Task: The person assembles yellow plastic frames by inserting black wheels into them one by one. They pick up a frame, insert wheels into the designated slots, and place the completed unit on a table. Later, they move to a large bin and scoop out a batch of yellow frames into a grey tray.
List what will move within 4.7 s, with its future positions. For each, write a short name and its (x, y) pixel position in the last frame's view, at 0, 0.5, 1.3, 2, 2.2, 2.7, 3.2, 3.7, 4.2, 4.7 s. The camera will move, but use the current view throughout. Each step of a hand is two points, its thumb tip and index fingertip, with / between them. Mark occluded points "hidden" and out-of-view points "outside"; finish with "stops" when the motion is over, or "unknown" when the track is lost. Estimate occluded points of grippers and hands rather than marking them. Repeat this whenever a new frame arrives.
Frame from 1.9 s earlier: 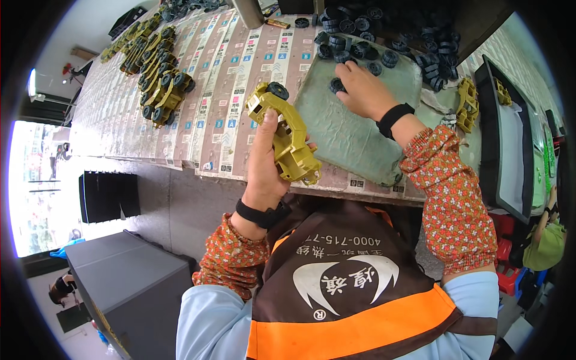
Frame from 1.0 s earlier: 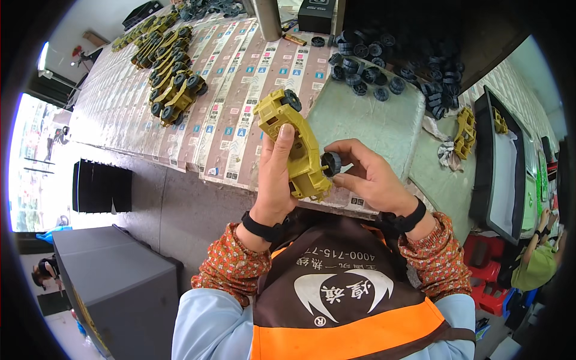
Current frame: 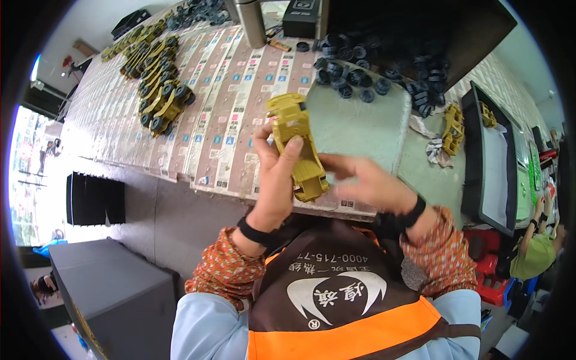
yellow plastic toy car frame: (297, 147) (284, 159) (307, 161) (297, 146) (290, 153) (293, 152) (297, 151) (279, 151) (277, 152) (297, 162)
black toy wheel: (311, 180) (306, 183) (292, 178) hidden hidden hidden hidden hidden hidden hidden
black toy wheel: hidden (361, 81) (345, 142) (318, 176) (335, 168) (325, 184) (325, 187) (310, 172) (307, 181) hidden
black toy wheel: hidden hidden hidden hidden hidden hidden (358, 81) (359, 78) (333, 107) (317, 124)
left hand: (294, 143)/(284, 126) (284, 156)/(286, 137) (260, 139)/(299, 134) (302, 150)/(296, 137) (292, 150)/(297, 142) (303, 153)/(299, 141) (309, 157)/(293, 139) (278, 143)/(279, 127) (271, 137)/(281, 128) (307, 155)/(297, 137)
right hand: (337, 185)/(320, 151) (360, 100)/(363, 90) (339, 147)/(339, 134) (321, 190)/(323, 159) (334, 187)/(335, 158) (332, 197)/(324, 171) (332, 218)/(326, 170) (352, 91)/(359, 88) (328, 115)/(333, 104) (316, 138)/(309, 121)

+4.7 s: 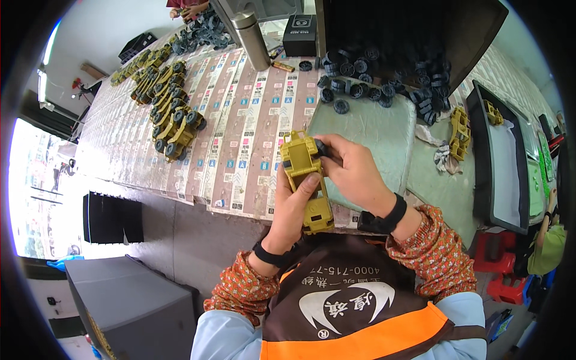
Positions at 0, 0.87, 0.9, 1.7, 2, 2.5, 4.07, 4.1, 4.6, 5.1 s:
yellow plastic toy car frame: (306, 183) (310, 189) (310, 190) (196, 148) (187, 148) (188, 146) (186, 140) stops
yellow plastic toy car frame: (494, 113) (494, 113) (494, 113) (494, 113) (494, 113) (494, 113) (486, 121) (489, 123) (487, 119) (324, 176)
black toy wheel: (320, 148) hidden hidden (196, 138) (192, 133) (192, 139) hidden hidden hidden hidden
left hand: (315, 175)/(305, 158) (320, 184)/(310, 165) (320, 186)/(310, 166) (209, 156)/(198, 139) (192, 154)/(195, 141) (193, 157)/(184, 136) (248, 173)/(252, 159) (259, 170)/(264, 156) (386, 190)/(388, 157) (319, 156)/(331, 155)
right hand: (323, 158)/(315, 141) (333, 192)/(320, 156) (333, 194)/(320, 158) (361, 183)/(348, 170) (355, 190)/(344, 180) (349, 210)/(339, 200) (490, 128)/(494, 117) (491, 131)/(495, 118) (502, 125)/(486, 116) (395, 97)/(387, 86)

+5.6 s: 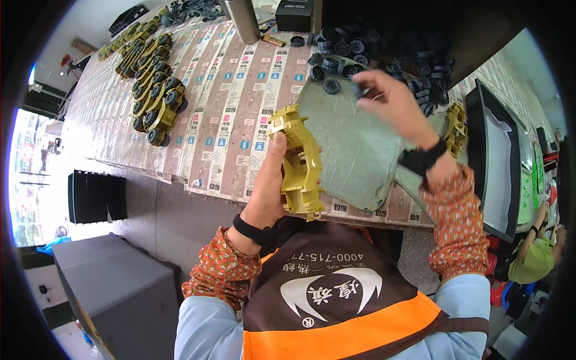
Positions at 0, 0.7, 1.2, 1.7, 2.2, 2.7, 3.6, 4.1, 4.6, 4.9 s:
yellow plastic toy car frame: (298, 162) (321, 185) (329, 190) (303, 166) (270, 155) (281, 156) (286, 155) (276, 178) (297, 141) (264, 152)
black toy wheel: (362, 89) (339, 143) (323, 131) (308, 121) (265, 110) (281, 104) (297, 108) (285, 126) (272, 146) hidden
black toy wheel: hidden (388, 88) (388, 88) (382, 81) (362, 104) (319, 181) hidden hidden (320, 177) hidden
black toy wheel: (332, 86) (332, 86) (332, 86) (332, 86) (332, 86) (332, 86) (332, 86) (324, 88) (342, 136) (310, 163)
left hand: (275, 134)/(305, 135) (327, 171)/(313, 150) (330, 181)/(315, 156) (305, 152)/(301, 137) (259, 136)/(271, 130) (280, 138)/(279, 123) (286, 149)/(277, 132) (287, 170)/(283, 146) (245, 148)/(277, 131) (270, 146)/(272, 123)
right hand: (362, 105)/(355, 81) (344, 168)/(340, 123) (348, 214)/(336, 132) (379, 92)/(377, 80) (362, 116)/(360, 96) (327, 189)/(316, 158) (339, 112)/(334, 104) (316, 101)/(315, 88) (341, 138)/(338, 130) (309, 175)/(310, 151)

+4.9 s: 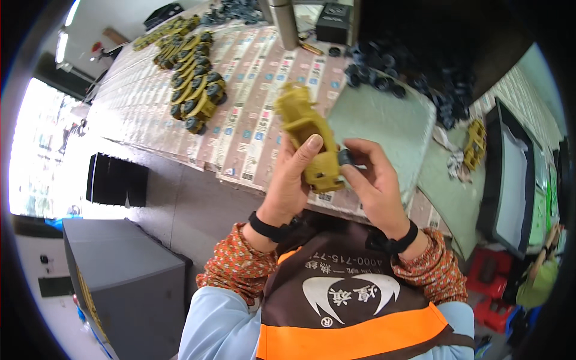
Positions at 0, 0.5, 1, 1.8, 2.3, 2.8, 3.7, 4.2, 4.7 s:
yellow plastic toy car frame: (309, 139) (311, 143) (317, 145) (322, 145) (316, 146) (336, 160) (336, 165) (337, 174) (336, 184)
black toy wheel: (346, 158) (348, 173) (349, 177) (346, 179) (335, 184) hidden hidden hidden hidden
black toy wheel: (399, 91) (399, 91) (399, 91) (399, 99) (399, 102) (361, 130) (361, 140) (356, 149) hidden
left hand: (314, 136)/(314, 119) (313, 139)/(314, 126) (322, 142)/(317, 126) (321, 139)/(323, 128) (300, 130)/(322, 133) (340, 151)/(329, 132) (343, 156)/(329, 135) (342, 161)/(333, 141) (348, 174)/(329, 144)
right hand: (344, 169)/(346, 148) (351, 183)/(345, 156) (353, 186)/(351, 160) (396, 106)/(394, 93) (402, 106)/(401, 90) (355, 143)/(357, 117) (355, 153)/(357, 128) (360, 150)/(354, 129) (344, 192)/(356, 135)

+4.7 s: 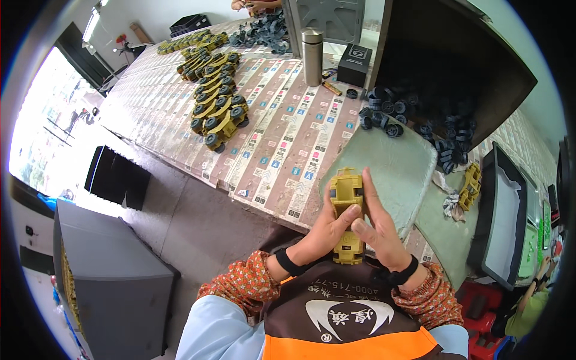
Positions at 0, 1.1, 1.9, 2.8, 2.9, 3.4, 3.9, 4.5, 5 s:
yellow plastic toy car frame: (347, 215) (239, 126) (273, 144) (221, 116) (214, 113) stops
grey tray with white liner: (504, 219) (504, 219) (504, 219) (504, 219) (504, 219) (504, 219) (499, 229) (499, 212) (293, 161)
left hand: (355, 208)/(340, 180) (249, 132)/(244, 113) (284, 144)/(269, 123) (228, 123)/(241, 101) (222, 115)/(231, 94) (242, 152)/(243, 124) (272, 191)/(267, 170) (278, 191)/(272, 169) (216, 257)/(243, 214)
right hand: (354, 222)/(367, 174) (408, 264)/(401, 255) (414, 286)/(408, 278) (438, 288)/(432, 282) (445, 293)/(440, 286) (513, 304)/(516, 305) (505, 282)/(498, 282) (517, 259)/(513, 256) (417, 113)/(416, 120)

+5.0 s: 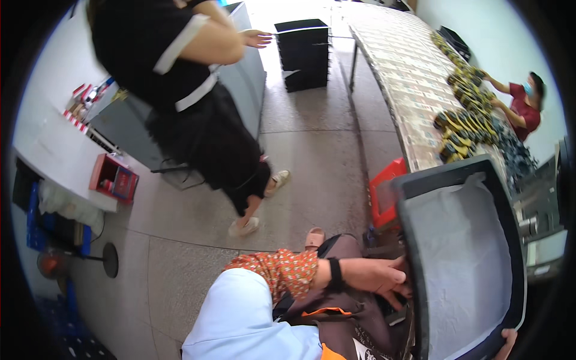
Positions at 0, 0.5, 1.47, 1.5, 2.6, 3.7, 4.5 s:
grey tray with white liner: (461, 265) (357, 206) (170, 183) (168, 181) (218, 32) (220, 48) (179, 43)
left hand: (402, 275)/(426, 262) (314, 238)/(324, 238) (156, 234)/(169, 229) (151, 232)/(165, 227) (189, 17)/(201, 22) (147, 78)/(145, 78) (146, 77)/(145, 78)
right hand: (506, 329)/(501, 329) (451, 194)/(442, 198) (416, 241)/(418, 209) (416, 240)/(419, 209) (272, 19)/(273, 22) (244, 19)/(248, 21) (146, 76)/(162, 74)

